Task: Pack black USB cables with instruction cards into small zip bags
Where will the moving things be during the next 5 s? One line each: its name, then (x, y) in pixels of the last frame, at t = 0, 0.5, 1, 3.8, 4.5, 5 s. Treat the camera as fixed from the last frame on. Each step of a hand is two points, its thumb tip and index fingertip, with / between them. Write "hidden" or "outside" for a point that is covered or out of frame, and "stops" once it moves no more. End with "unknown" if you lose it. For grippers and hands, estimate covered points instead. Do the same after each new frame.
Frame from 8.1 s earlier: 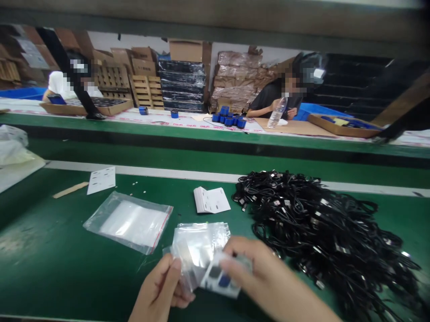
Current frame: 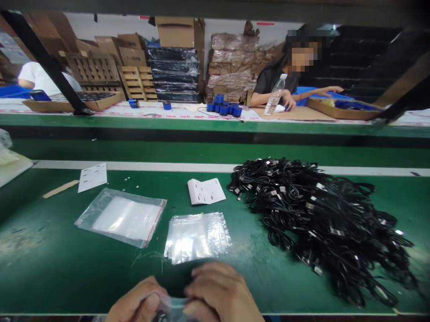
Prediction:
small clear zip bag: hidden (186, 247) (195, 244) (192, 262) (184, 256) (178, 250)
folded white instruction card: (207, 191) (207, 191) (207, 191) (207, 191) (205, 194) (208, 272)
right hand: (190, 296)/(186, 284) (212, 263)/(197, 263) (204, 276)/(188, 275) (198, 229)/(198, 225) (192, 188)/(197, 178) (208, 273)/(204, 287)

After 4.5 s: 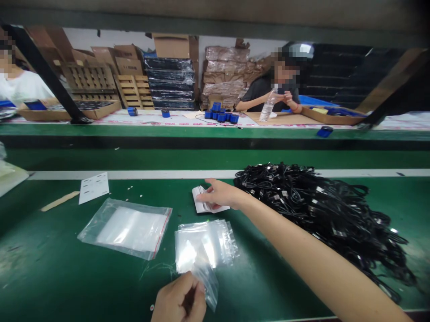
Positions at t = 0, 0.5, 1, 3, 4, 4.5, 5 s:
small clear zip bag: (195, 265) (189, 260) (169, 247) hidden (189, 274) (197, 286) (222, 315)
folded white instruction card: (210, 200) (221, 281) (197, 300) hidden (180, 271) (184, 282) (204, 303)
bundled black USB cable: hidden hidden hidden (281, 232) (214, 275) (204, 289) (207, 307)
right hand: (197, 195)/(201, 184) (223, 282)/(220, 297) outside/(199, 273) (285, 237)/(282, 237) (231, 288)/(219, 274) (225, 291)/(217, 278) (230, 303)/(222, 307)

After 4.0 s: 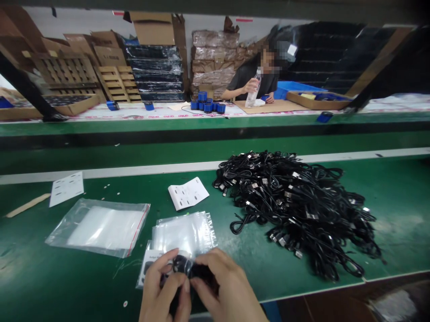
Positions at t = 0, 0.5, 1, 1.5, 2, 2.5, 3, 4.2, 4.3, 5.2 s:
small clear zip bag: (161, 269) (167, 281) (190, 306) (192, 303) (202, 304) (199, 306) (196, 310) (196, 311) (197, 312) (194, 319)
folded white instruction card: (153, 267) (155, 277) (174, 296) (197, 319) (212, 311) (214, 312) (198, 316) (202, 316) (205, 317) outside
bundled black USB cable: (186, 267) (173, 283) (174, 300) (183, 299) (191, 310) (190, 315) (187, 311) (182, 321) (185, 321) outside
left hand: (179, 279)/(188, 283) (178, 291)/(190, 302) (185, 303)/(190, 271) (191, 281)/(185, 296) (185, 279)/(184, 301) (189, 286)/(193, 299) (184, 280)/(183, 302) (185, 288)/(189, 299) (187, 289)/(190, 303) (186, 291)/(181, 317)
right hand: (204, 279)/(192, 266) (197, 282)/(189, 270) (200, 294)/(190, 299) (197, 280)/(197, 286) (197, 276)/(203, 286) (199, 279)/(204, 292) (197, 280)/(197, 291) (200, 281)/(200, 295) (200, 284)/(200, 296) (198, 292)/(196, 305)

